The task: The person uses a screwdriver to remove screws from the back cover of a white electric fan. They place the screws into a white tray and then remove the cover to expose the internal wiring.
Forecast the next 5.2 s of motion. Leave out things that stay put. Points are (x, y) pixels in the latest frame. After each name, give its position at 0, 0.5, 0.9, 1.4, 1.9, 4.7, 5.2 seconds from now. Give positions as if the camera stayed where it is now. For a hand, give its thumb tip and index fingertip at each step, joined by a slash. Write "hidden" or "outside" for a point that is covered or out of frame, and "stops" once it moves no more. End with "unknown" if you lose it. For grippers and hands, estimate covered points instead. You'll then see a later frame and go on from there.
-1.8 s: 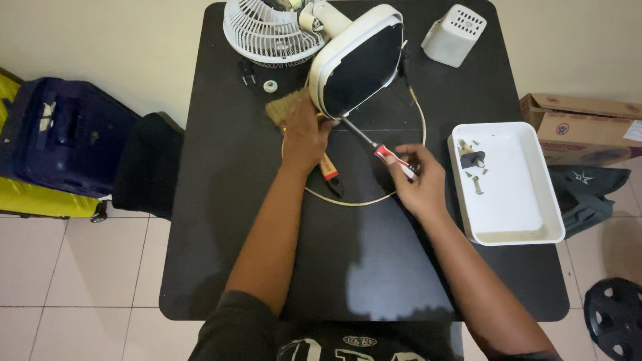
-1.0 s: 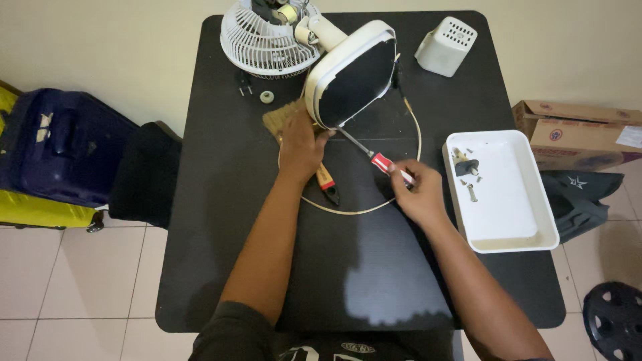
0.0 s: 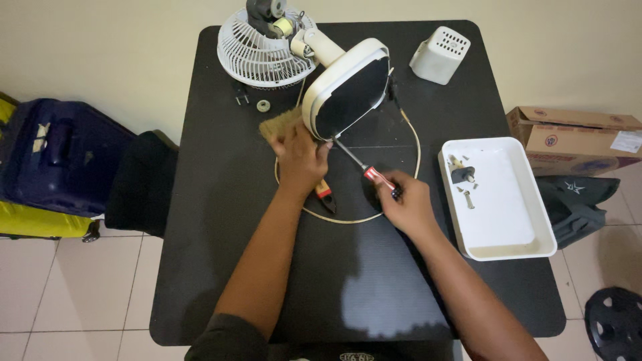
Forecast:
screwdriver with American flag handle: (368, 171) (369, 170) (369, 172) (373, 173) (398, 180) (378, 157) (379, 160)
left hand: (331, 144)/(312, 118) (324, 145)/(305, 127) (350, 158)/(348, 144) (348, 162)/(341, 139) (348, 156)/(352, 146) (378, 171)/(374, 169) (382, 172)/(379, 170)
right hand: (378, 182)/(379, 178) (376, 184)/(385, 177) (375, 186)/(381, 180) (380, 187)/(385, 172) (404, 201)/(414, 185) unknown

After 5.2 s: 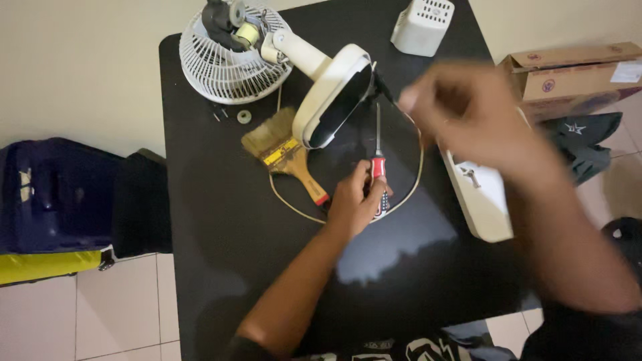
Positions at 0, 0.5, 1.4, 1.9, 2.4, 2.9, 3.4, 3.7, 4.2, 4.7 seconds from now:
screwdriver with American flag handle: (378, 162) (383, 168) (362, 177) (364, 174) (364, 173) (365, 174) (367, 177) (366, 168) (367, 167) (366, 176)
left hand: (384, 176)/(379, 173) (378, 193)/(376, 170) (310, 147)/(291, 123) (311, 145)/(291, 122) (318, 142)/(296, 119) (315, 144)/(293, 122) (313, 148)/(295, 124) stops
right hand: (411, 97)/(419, 104) (388, 176)/(375, 162) (373, 192)/(371, 172) (374, 188)/(371, 174) (377, 188)/(375, 176) (379, 187)/(386, 175) (381, 192)/(390, 178) (392, 177)/(391, 176) (393, 176)/(394, 167) (386, 194)/(392, 180)

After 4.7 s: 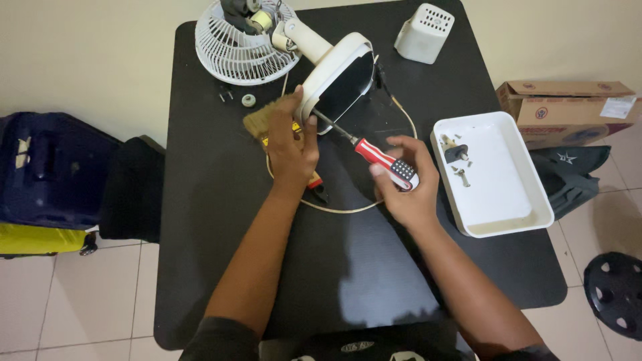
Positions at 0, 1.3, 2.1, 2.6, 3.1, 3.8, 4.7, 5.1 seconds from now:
left hand: (313, 115)/(299, 89) (312, 115)/(297, 91) (311, 119)/(296, 89) (307, 119)/(293, 93) (311, 117)/(290, 96) (310, 115)/(294, 109) stops
right hand: (380, 165)/(386, 153) (383, 159)/(381, 153) (371, 166)/(384, 160) (375, 163)/(377, 156) (382, 155)/(375, 170) (389, 147)/(380, 172) (383, 152)/(380, 170) (371, 161)/(383, 148)

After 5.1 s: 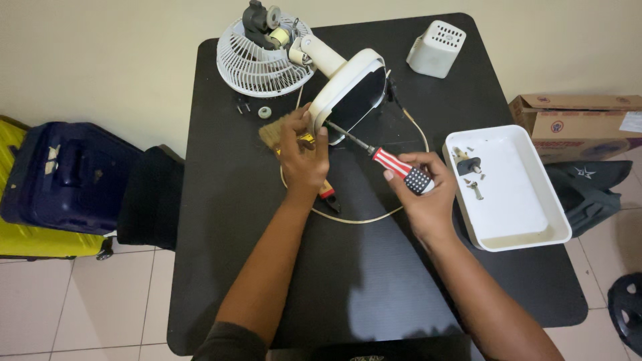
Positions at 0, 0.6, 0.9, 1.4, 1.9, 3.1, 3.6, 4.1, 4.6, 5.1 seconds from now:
screwdriver with American flag handle: (378, 154) (378, 159) (373, 157) (371, 158) (376, 163) (431, 144) (443, 139) (450, 135) (416, 145) (382, 160)
left hand: (324, 127)/(310, 124) (323, 132)/(312, 122) (328, 136)/(313, 119) (344, 154)/(323, 119) (348, 154)/(327, 125) (408, 182)/(410, 160) (438, 183)/(435, 173) (443, 184)/(434, 178) (360, 153)/(365, 138) (323, 134)/(300, 109)
right hand: (386, 171)/(398, 159) (386, 177)/(399, 165) (397, 163)/(388, 170) (387, 171)/(388, 161) (389, 175)/(393, 171) (429, 162)/(443, 158) (432, 163)/(452, 156) (439, 156)/(457, 152) (417, 162)/(431, 158) (393, 168)/(397, 160)

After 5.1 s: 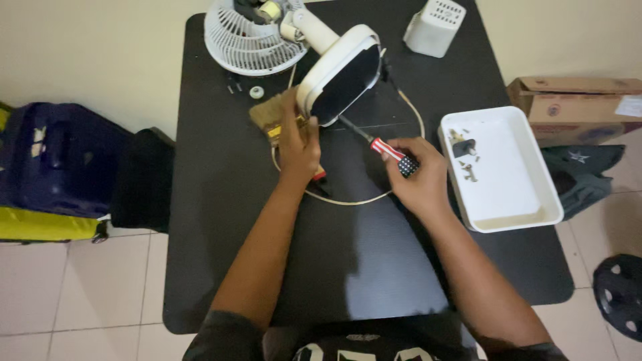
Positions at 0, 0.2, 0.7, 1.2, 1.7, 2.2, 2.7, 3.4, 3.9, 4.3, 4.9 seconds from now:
screwdriver with American flag handle: (376, 143) (364, 156) (356, 167) (355, 172) stops
white electric desk fan: (324, 45) (325, 43) (322, 51) (316, 52) stops
black fan base cover plate: (346, 83) (348, 81) (346, 88) (345, 84) (349, 83) (332, 93) (339, 94) (338, 96) (338, 96) (341, 99) (349, 115)
left hand: (317, 116)/(293, 90) (316, 113)/(298, 91) (303, 112)/(299, 94) (298, 111)/(296, 86) (296, 116)/(294, 89) (292, 110)/(292, 89) (302, 113)/(293, 87) (325, 123)/(295, 84) stops
right hand: (387, 152)/(391, 144) (375, 168)/(378, 154) (361, 166)/(369, 152) (321, 112)/(325, 109) (309, 104)/(315, 112) (340, 93)/(343, 88) (370, 87)/(385, 57) (360, 91)/(382, 71) (367, 87)/(381, 72) (368, 87)/(384, 80) (378, 106)/(379, 91)

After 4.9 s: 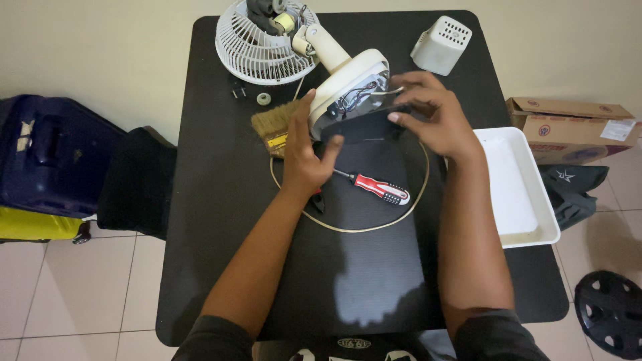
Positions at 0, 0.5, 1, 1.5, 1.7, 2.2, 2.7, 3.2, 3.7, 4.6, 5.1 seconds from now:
screwdriver with American flag handle: (359, 180) (359, 180) (359, 180) (359, 180) (359, 180) (359, 180) (359, 180) (364, 176) (399, 145) (375, 136) (375, 136)
black fan base cover plate: (365, 125) (409, 87) (471, 66) (436, 84) (427, 87) (422, 99) (419, 108) stops
left hand: (337, 133)/(311, 94) (319, 127)/(310, 93) (363, 161)/(368, 159) (382, 173)/(366, 175) (373, 166)/(374, 164) (366, 157)/(368, 151) (318, 121)/(306, 99) (309, 116)/(300, 96) (299, 117)/(295, 90) (307, 114)/(308, 86) (308, 115)/(309, 87)
right hand: (391, 117)/(393, 103) (450, 77)/(457, 61) (505, 69)/(516, 55) (455, 90)/(471, 81) (444, 97)/(466, 77) (441, 86)/(441, 86) (371, 126)/(374, 124) (373, 189)/(376, 175) (411, 166)/(415, 149) (386, 160)/(398, 148) (388, 158)/(399, 148)

